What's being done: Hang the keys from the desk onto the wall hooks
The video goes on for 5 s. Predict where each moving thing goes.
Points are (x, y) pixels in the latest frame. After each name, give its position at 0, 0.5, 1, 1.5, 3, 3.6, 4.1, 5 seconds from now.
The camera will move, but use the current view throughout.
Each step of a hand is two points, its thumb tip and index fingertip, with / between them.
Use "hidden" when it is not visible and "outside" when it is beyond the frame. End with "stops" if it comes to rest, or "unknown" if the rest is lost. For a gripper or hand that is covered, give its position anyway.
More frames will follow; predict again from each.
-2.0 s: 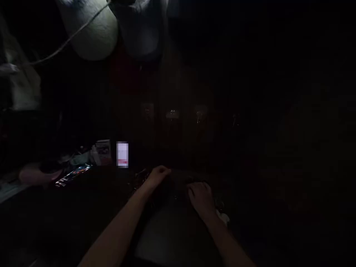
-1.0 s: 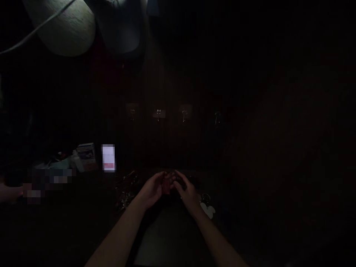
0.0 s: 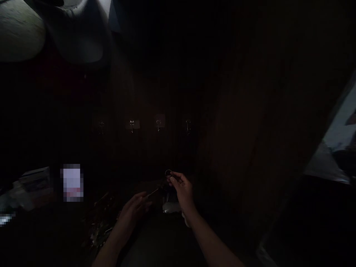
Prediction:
key ring with long key and dark fob: (163, 185) (186, 146) (187, 140) (186, 144) stops
left hand: (143, 196)/(145, 193) (140, 195)/(137, 193) (141, 196)/(139, 194) (140, 196)/(138, 194) (184, 217)/(184, 206) (173, 219)/(171, 213) (150, 212)/(150, 209) (132, 199)/(130, 196)
right hand: (172, 177)/(171, 173) (192, 139)/(192, 137) (191, 134)/(192, 134) (190, 145)/(191, 144) (182, 206)/(178, 201) (181, 214)/(175, 215) (229, 255)/(241, 259) (174, 201)/(168, 208)

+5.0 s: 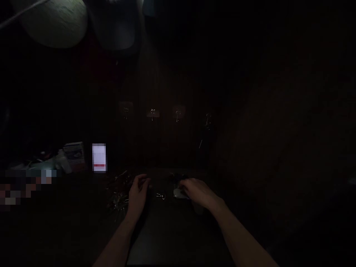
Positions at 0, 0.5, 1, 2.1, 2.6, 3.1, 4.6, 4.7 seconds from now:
small key ring with metal clasp: (161, 196) (161, 196) (161, 196) (164, 179) (174, 168) (211, 130) (207, 130) (207, 130)
left hand: (149, 179)/(147, 176) (120, 176)/(120, 170) (138, 188)/(143, 184) (159, 180)/(164, 179) (153, 176)/(153, 173) stops
right hand: (187, 188)/(180, 193) (170, 188)/(162, 185) (165, 192)/(161, 190) (166, 178)/(166, 181) (176, 168)/(179, 172) (212, 128)/(215, 131) (204, 153)/(202, 151) (202, 156)/(200, 154)

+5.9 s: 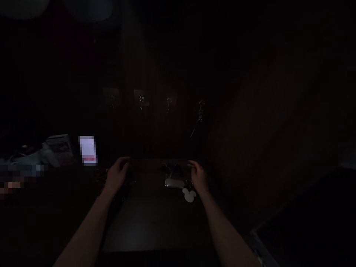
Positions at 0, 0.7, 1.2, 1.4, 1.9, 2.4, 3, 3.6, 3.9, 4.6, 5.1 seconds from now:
bunch of silver keys: hidden (112, 199) (133, 194) (134, 191) stops
key bunch with red cords: (111, 174) (111, 174) (111, 174) (111, 175) (121, 177) (117, 184) stops
key ring with shiny metal pendant: hidden (128, 185) (156, 183) (158, 183) (158, 183) (158, 183) (158, 183) (156, 184) (151, 188) stops
left hand: (128, 163)/(131, 158) (119, 192)/(125, 182) (150, 188)/(149, 173) (130, 177)/(124, 166) (134, 186)/(137, 173) (109, 178)/(113, 176) (112, 172)/(115, 170) (155, 179)/(160, 174) (148, 177)/(151, 174) (140, 177)/(145, 171) (139, 175)/(144, 167)
right hand: (194, 168)/(188, 161) (177, 174)/(171, 171) (177, 174)/(171, 172) (177, 174)/(171, 171) (178, 174)/(171, 173) (178, 174)/(172, 173) (181, 172)/(175, 171) unknown

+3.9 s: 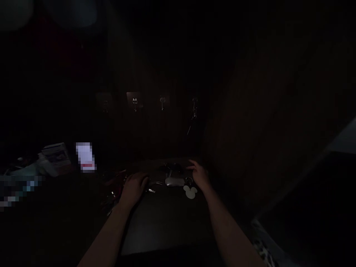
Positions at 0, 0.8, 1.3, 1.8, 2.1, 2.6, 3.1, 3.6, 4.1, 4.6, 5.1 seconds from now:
keys with reddish-brown tag: hidden hidden hidden hidden hidden (133, 173) (134, 163) (133, 161) (148, 170) (152, 171) (149, 170)
left hand: (147, 178)/(151, 175) (139, 179)/(144, 173) (138, 177)/(143, 169) (135, 174)/(136, 172) (143, 179)/(141, 181) (136, 172)/(137, 172) (130, 164)/(137, 161) (130, 164)/(133, 158) (139, 167)/(139, 163) (152, 176)/(150, 168) (144, 169)/(141, 166)
right hand: (194, 171)/(188, 160) (193, 166)/(188, 163) (198, 166)/(194, 163) (187, 167)/(182, 164) (185, 167)/(180, 165) (184, 167)/(179, 165) (163, 171)/(157, 171) (148, 179)/(145, 180) (158, 164)/(160, 167) (159, 163)/(160, 167) (162, 162)/(162, 166)

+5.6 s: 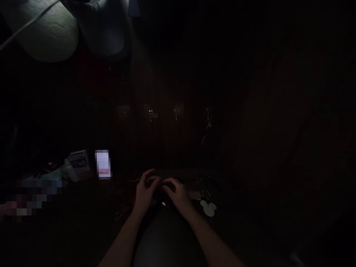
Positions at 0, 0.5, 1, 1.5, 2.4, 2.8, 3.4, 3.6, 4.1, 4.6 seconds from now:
keys with reddish-brown tag: (161, 183) (179, 174) (211, 145) (214, 136) (208, 138) stops
left hand: (158, 179)/(154, 171) (152, 180)/(152, 175) (154, 183)/(154, 177) (154, 183)/(154, 178) (153, 183)/(154, 178) (143, 178)/(143, 172) (143, 180)/(147, 174) (145, 180)/(149, 175) (151, 193)/(153, 192) (143, 176)/(145, 177)
right hand: (164, 187)/(161, 183) (180, 168)/(181, 167) (211, 133)/(213, 132) (212, 123)/(213, 122) (212, 144)/(210, 139) (200, 167)/(198, 161) (176, 197)/(164, 189) (175, 197)/(165, 190) stops

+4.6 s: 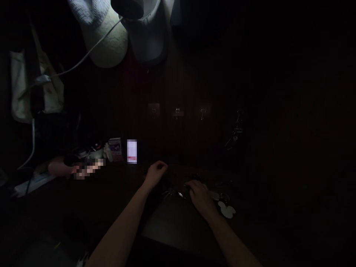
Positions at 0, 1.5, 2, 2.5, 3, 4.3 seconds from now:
small brass key on dark ring: (166, 171) (151, 128) (154, 119) (155, 122) stops
left hand: (166, 166)/(167, 168) (151, 123)/(150, 121) (156, 119)/(153, 114) (156, 129)/(151, 123) (156, 152)/(152, 147) (154, 175)/(156, 172)
right hand: (193, 190)/(184, 185) (193, 190)/(184, 188) (193, 191)/(184, 189) (192, 191)/(184, 188) (193, 191)/(184, 188) (207, 185)/(202, 171)

